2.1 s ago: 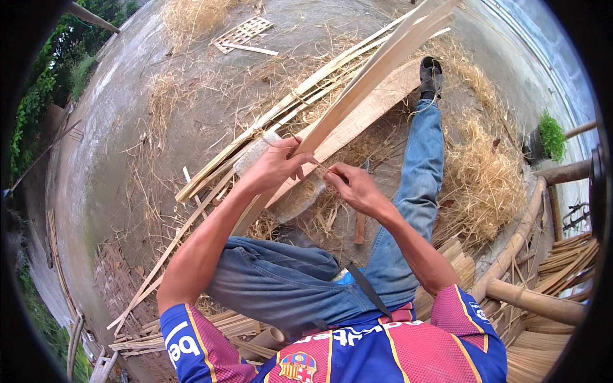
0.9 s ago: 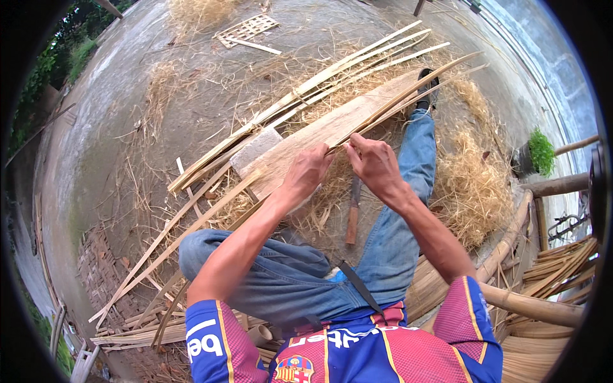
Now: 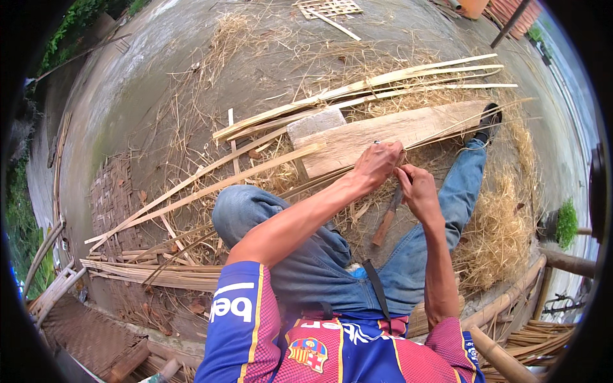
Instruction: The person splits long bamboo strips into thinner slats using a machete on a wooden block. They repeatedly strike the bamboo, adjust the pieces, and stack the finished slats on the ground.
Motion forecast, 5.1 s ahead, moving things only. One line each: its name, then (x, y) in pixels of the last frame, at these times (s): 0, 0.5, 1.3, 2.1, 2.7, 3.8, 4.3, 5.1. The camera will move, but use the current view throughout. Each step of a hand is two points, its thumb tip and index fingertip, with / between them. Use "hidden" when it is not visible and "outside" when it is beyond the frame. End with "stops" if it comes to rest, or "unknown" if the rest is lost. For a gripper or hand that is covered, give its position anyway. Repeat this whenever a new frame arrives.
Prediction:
tied bundle of thin bamboo strips: (378, 158) (387, 160) (400, 157) (425, 167) (406, 178) (406, 170) (307, 139) (341, 184)
left hand: (394, 154)/(389, 156) (400, 163)/(395, 161) (402, 167)/(395, 170) (413, 170)/(415, 162) (402, 170)/(401, 171) (410, 167)/(402, 164) (425, 102)/(402, 91) (185, 227)/(216, 243)
right hand: (401, 167)/(402, 174) (417, 167)/(419, 174) (413, 147)/(421, 151) (482, 148)/(478, 154) (485, 153)/(471, 141) (423, 172)/(424, 168) (421, 121)/(419, 111) (449, 128)/(458, 131)

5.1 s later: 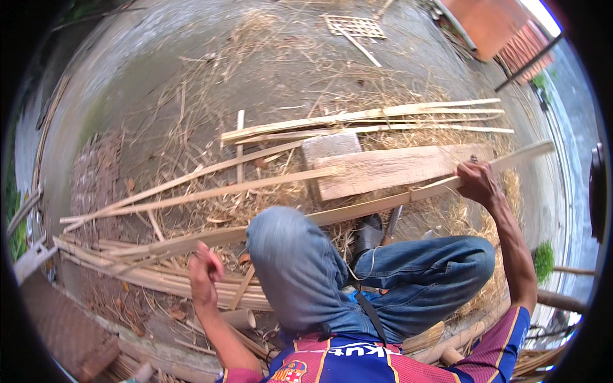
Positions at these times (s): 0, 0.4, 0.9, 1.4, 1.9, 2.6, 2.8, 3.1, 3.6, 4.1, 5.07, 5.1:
tied bundle of thin bamboo strips: (345, 213) (336, 207) (299, 253) (236, 261) (244, 216) (231, 236) (233, 237) (237, 244) (235, 240) (240, 241) (265, 241) (262, 246)
long loose bamboo strip: (201, 195) (201, 195) (208, 191) (180, 180) (181, 161) (216, 218) (221, 223) (229, 219) (237, 221) (236, 225) (260, 226) (262, 227)
long loose bamboo strip: (192, 176) (192, 176) (192, 176) (178, 180) (185, 153) (212, 212) (217, 215) (221, 214) (217, 211) (219, 222) (250, 226) (252, 227)
left hand: (183, 248)/(218, 267) (187, 233)/(198, 230) (186, 248)/(194, 243) (196, 258)/(206, 248) (220, 214)/(231, 207) (225, 238)/(232, 226) (226, 235)/(232, 227) (230, 237)/(235, 233) (221, 235)/(230, 229) (215, 238)/(222, 230) (200, 236)/(214, 225) (196, 238)/(213, 225)
right hand: (453, 172)/(461, 176) (411, 196)/(412, 176) (263, 187)/(261, 184) (255, 151)/(250, 147) (282, 123)/(301, 114) (351, 189)/(365, 183) (350, 192)/(364, 186) (362, 189)/(368, 184) (383, 191)/(391, 180) (388, 187)/(396, 181) (380, 206)/(383, 203) (385, 205)/(388, 201)

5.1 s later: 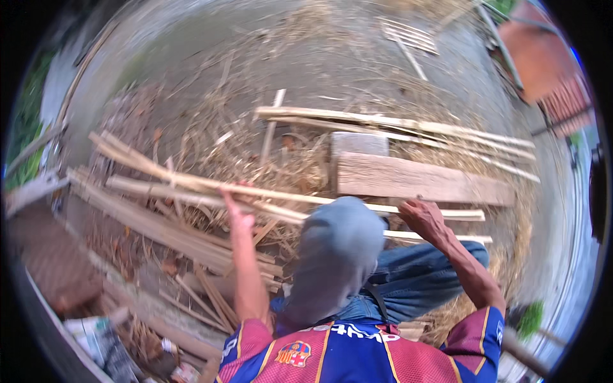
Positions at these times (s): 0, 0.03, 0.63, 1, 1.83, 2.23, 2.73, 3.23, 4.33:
tied bundle of thin bamboo strips: (283, 213) (278, 216) (326, 204) (355, 165) (328, 60) (348, 67) (327, 65) outside (266, 125)
tied bundle of dark-skinned bamboo strips: (407, 127) (407, 127) (407, 127) (407, 127) (416, 128) (409, 127) (396, 132) (433, 111) (283, 105)
long loose bamboo strip: (283, 195) (285, 197) (350, 169) (336, 75) (319, 41) (325, 36) (352, 47) hidden hidden
long loose bamboo strip: (273, 193) (275, 195) (346, 167) (336, 75) (319, 41) (325, 36) (352, 47) hidden hidden
left hand: (223, 188)/(239, 183) (219, 189)/(238, 183) (242, 150)/(246, 146) (212, 84)/(216, 81) (224, 70)/(230, 64) (233, 68)/(242, 59) (266, 55)/(266, 51) outside/(213, 0) (254, 131)/(275, 108)
right hand: (401, 214)/(405, 212) (405, 214)/(410, 211) (466, 191)/(474, 192) (520, 169)/(522, 169) (407, 148)/(410, 136) (409, 147)/(410, 140) (404, 138)/(400, 120) (467, 129)/(464, 115) (165, 78)/(159, 49)

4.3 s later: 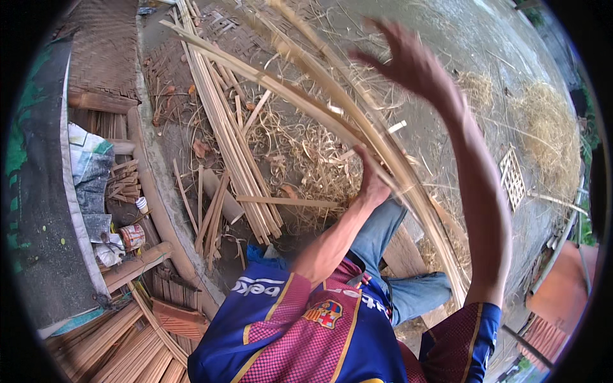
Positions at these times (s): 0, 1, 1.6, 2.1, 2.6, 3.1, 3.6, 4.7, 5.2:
tied bundle of thin bamboo strips: (369, 153) (339, 132) (372, 160) (369, 176) (367, 182) (370, 159) (417, 105) (338, 170) (334, 191)
tied bundle of dark-skinned bamboo strips: (393, 153) (343, 116) (373, 148) (370, 162) (374, 168) (378, 144) (433, 84) (331, 130) (334, 167)
stack of flat bamboo slats: (228, 139) (228, 139) (228, 139) (225, 147) (221, 149) (247, 124) (240, 119) (332, 184) (346, 227)
left hand: (358, 151)/(384, 146) (350, 130)/(353, 134) (257, 205)/(235, 217) (275, 217)/(240, 211) (260, 216)/(243, 215) (296, 185)/(295, 187) (304, 181)/(293, 181) (430, 314)/(430, 310) (236, 128)/(249, 140)
right hand: (350, 67)/(363, 28) (408, 215)/(413, 192) (417, 217)/(422, 207) (403, 229)/(410, 216) (401, 229)/(407, 217) (419, 230)/(426, 216) (450, 177)/(459, 160) (332, 167)/(345, 148) (310, 180)/(329, 155)

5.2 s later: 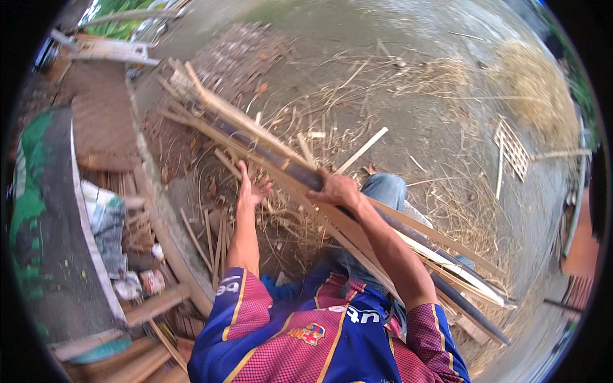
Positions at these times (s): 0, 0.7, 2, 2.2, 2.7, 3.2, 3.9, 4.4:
tied bundle of thin bamboo strips: (330, 206) (435, 260) (430, 212) (435, 215) hidden hidden (399, 246) (420, 248)
tied bundle of dark-skinned bamboo strips: (321, 182) (451, 250) (445, 198) (449, 204) hidden hidden (421, 225) (437, 236)
stack of flat bamboo slats: (340, 235) (413, 268) (385, 217) (390, 219) hidden hidden (379, 272) (399, 272)
wooden-handled knife: hidden hidden hidden (393, 301) (393, 301) (400, 326) (409, 366) (484, 279)
black-handled machete: hidden hidden (368, 347) (357, 373) (373, 322) (393, 343) (423, 374) (472, 249)
left hand: (235, 165)/(252, 175) (291, 156)/(307, 154) (307, 150)/(306, 147) (314, 156)/(312, 150) unknown
right hand: (305, 199)/(321, 174) (368, 228)/(383, 220) (362, 351)/(359, 355) (354, 363)/(350, 363) (370, 321)/(370, 324) (376, 301)/(375, 305) (407, 365)/(406, 364) (469, 277)/(484, 271)

